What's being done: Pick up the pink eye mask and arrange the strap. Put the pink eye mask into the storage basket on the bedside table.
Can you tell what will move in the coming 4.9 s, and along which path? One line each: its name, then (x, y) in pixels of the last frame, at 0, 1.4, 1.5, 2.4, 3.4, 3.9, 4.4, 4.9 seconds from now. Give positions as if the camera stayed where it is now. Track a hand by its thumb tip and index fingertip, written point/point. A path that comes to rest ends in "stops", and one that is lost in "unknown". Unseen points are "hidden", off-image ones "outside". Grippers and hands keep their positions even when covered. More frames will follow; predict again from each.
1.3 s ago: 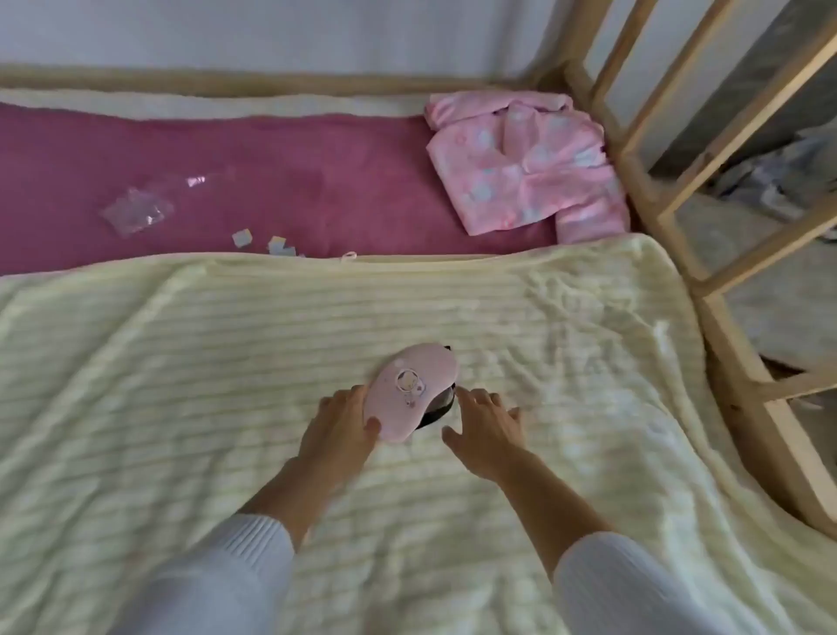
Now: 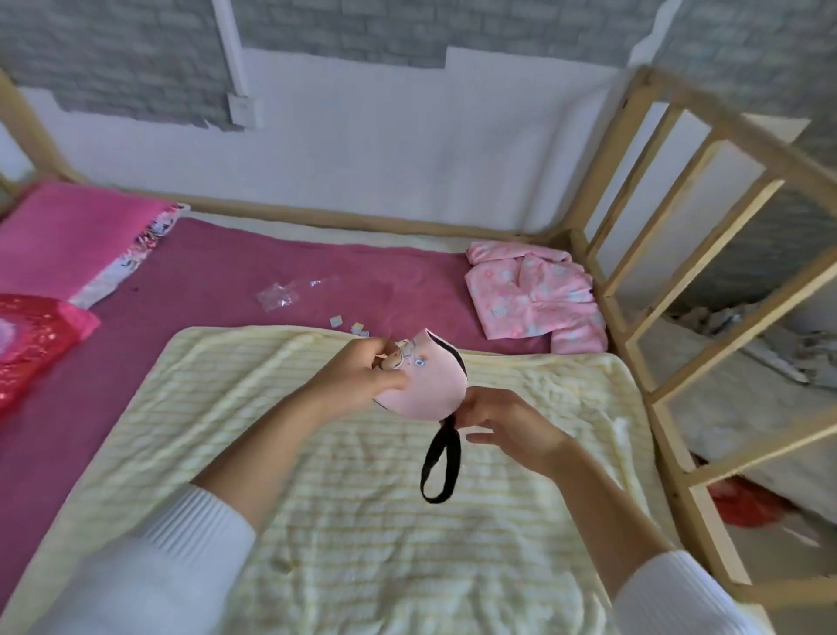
pink eye mask with black strap: (424, 378) (383, 345) (371, 338) (333, 430) hidden hidden hidden hidden
left hand: (405, 381)/(389, 375) (368, 354)/(364, 350) (358, 346)/(355, 344) (295, 400)/(296, 399) unknown
right hand: (460, 417)/(445, 413) (499, 319)/(468, 302) (503, 335)/(474, 326) (351, 389)/(339, 391) unknown

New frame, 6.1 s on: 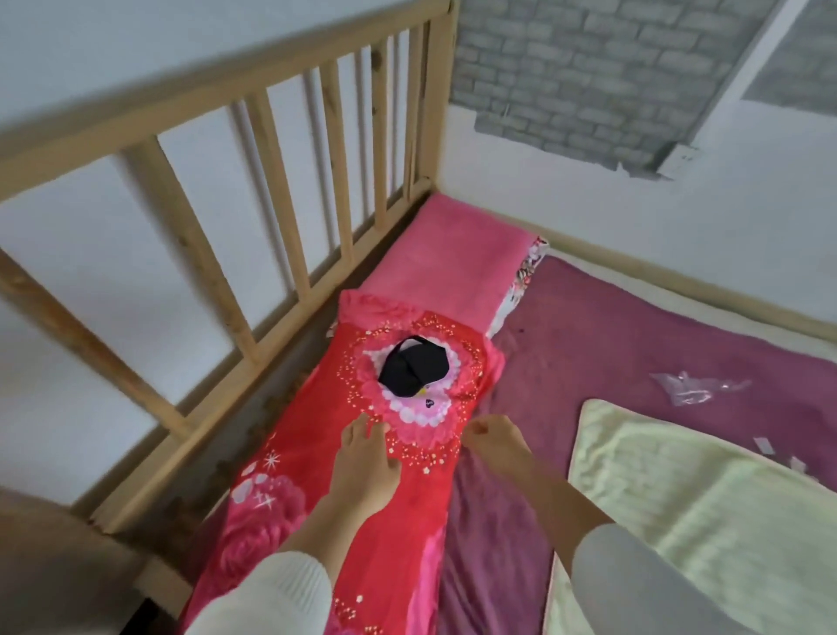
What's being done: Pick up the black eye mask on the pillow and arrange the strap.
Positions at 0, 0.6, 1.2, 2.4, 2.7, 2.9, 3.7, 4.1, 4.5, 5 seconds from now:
black eye mask with lilac front: (413, 367) (413, 367) (419, 350) outside outside outside outside outside outside outside
left hand: (394, 454)/(385, 419) (373, 412)/(358, 384) (368, 351)/(369, 354) outside outside outside outside unknown
right hand: (470, 439)/(465, 446) (399, 402)/(409, 370) (447, 355)/(436, 341) outside/(506, 626) outside outside outside outside outside outside

